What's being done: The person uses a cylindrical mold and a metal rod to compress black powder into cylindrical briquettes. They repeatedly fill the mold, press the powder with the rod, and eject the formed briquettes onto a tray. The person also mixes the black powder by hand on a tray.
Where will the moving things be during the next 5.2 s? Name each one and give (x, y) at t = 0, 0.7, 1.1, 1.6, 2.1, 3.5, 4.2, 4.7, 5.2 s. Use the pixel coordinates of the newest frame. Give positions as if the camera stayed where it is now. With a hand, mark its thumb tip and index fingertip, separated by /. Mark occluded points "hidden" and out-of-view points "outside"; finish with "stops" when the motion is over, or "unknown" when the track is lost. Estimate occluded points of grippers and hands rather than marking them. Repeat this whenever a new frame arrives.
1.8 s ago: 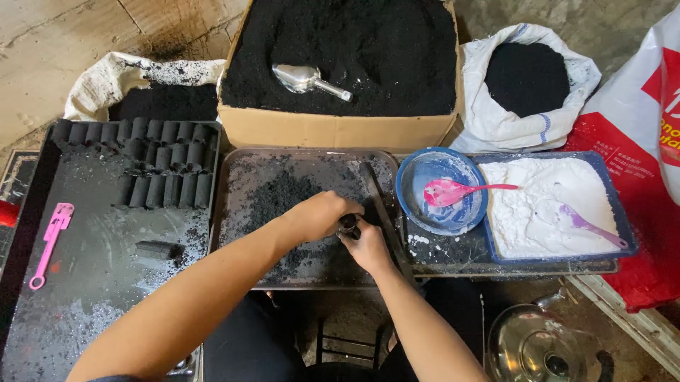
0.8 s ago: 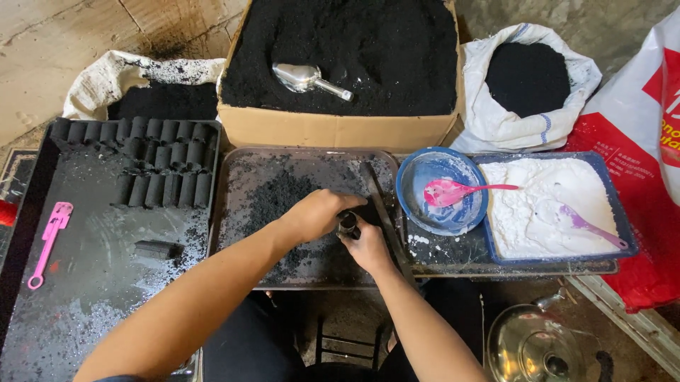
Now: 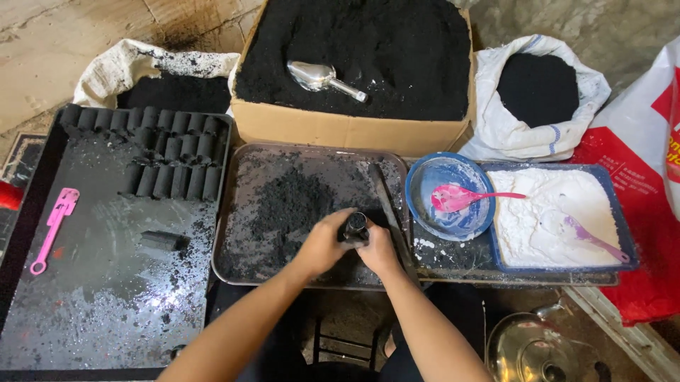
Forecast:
right hand: (352, 238)/(354, 224) (375, 216)/(370, 204) (350, 220)/(371, 210) (357, 222)/(371, 203) (355, 222)/(366, 218) (360, 222)/(370, 219) (351, 219)/(369, 224) (365, 215)/(372, 209) (365, 221)/(364, 228)

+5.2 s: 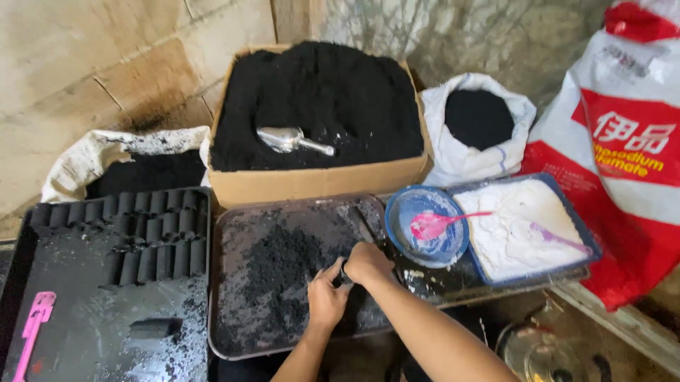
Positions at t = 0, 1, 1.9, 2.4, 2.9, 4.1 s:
long gray metal rod: (384, 263) (384, 263) (462, 243) (404, 236) (385, 231) (367, 226)
left hand: (347, 282)/(341, 257) (362, 279)/(341, 259) (353, 284)/(341, 259) stops
right hand: (357, 265)/(357, 272) (413, 302)/(399, 302) (465, 224)/(466, 244) (402, 217)/(406, 242) (383, 215)/(392, 237) (346, 215)/(347, 233)

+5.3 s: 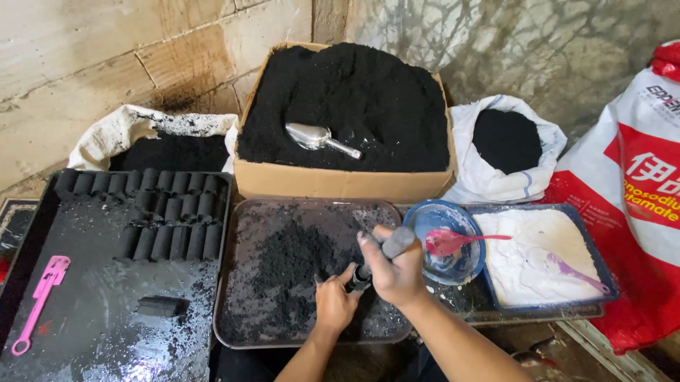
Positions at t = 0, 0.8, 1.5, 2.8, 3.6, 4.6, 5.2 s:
long gray metal rod: (384, 253) (378, 254) (392, 241) (412, 264) (402, 248) (368, 253) (396, 238)
right hand: (362, 238)/(387, 269) (355, 244)/(369, 267) (372, 235)/(381, 253) (403, 250)/(411, 272) (390, 235)/(399, 257) (343, 241)/(371, 262) (376, 222)/(391, 249)

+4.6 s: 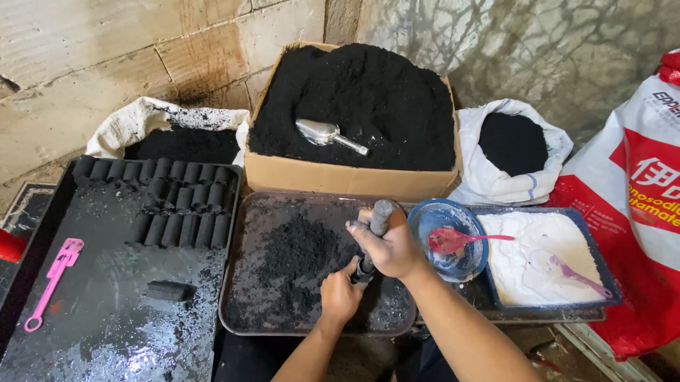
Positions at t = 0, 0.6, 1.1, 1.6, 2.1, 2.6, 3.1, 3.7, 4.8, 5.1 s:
long gray metal rod: (374, 238) (401, 226) (407, 220) (407, 219) (409, 222) (412, 226) (416, 243) (422, 241) (419, 243) (413, 233)
left hand: (361, 284)/(355, 256) (362, 283)/(355, 256) (361, 283)/(354, 257) (360, 285)/(354, 259) (360, 284)/(353, 259) (369, 282)/(357, 256) (374, 284)/(355, 267) (370, 283)/(355, 273) stops
right hand: (350, 226)/(377, 246) (383, 210)/(397, 237) (391, 213)/(398, 235) (392, 215)/(403, 234) (391, 219)/(404, 234) (396, 217)/(402, 240) (398, 229)/(412, 259) (410, 221)/(416, 249) (402, 225)/(410, 252) (395, 217)/(406, 242)

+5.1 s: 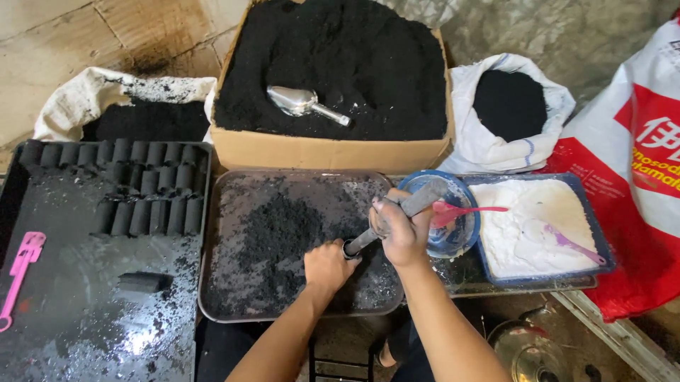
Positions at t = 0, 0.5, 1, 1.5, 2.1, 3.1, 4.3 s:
long gray metal rod: (395, 218) (396, 208) (393, 207) (402, 214) (448, 237) (404, 236) (393, 220)
right hand: (375, 201)/(388, 229) (377, 194)/(390, 212) (373, 194)/(384, 207) (384, 193)/(393, 223) (438, 220)/(450, 249) (384, 224)/(394, 251) (369, 214)/(381, 232)

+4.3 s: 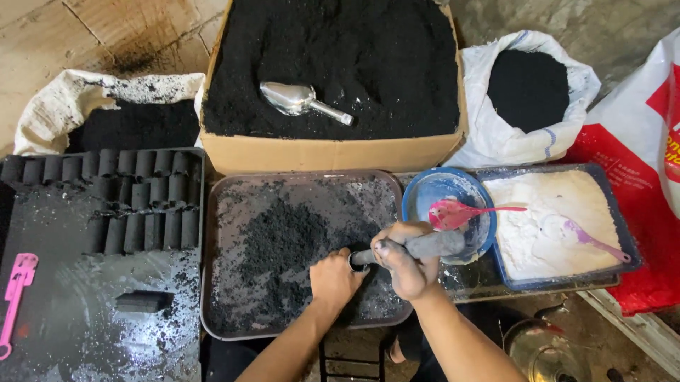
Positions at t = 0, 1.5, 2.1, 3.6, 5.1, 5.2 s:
long gray metal rod: (406, 249) (395, 277) (402, 253) (423, 280) (400, 253) (398, 251)
right hand: (377, 243)/(392, 263) (368, 265)/(386, 290) (378, 243)/(394, 267) (398, 260)/(415, 294) (366, 252)/(390, 269) (364, 249)/(390, 269)

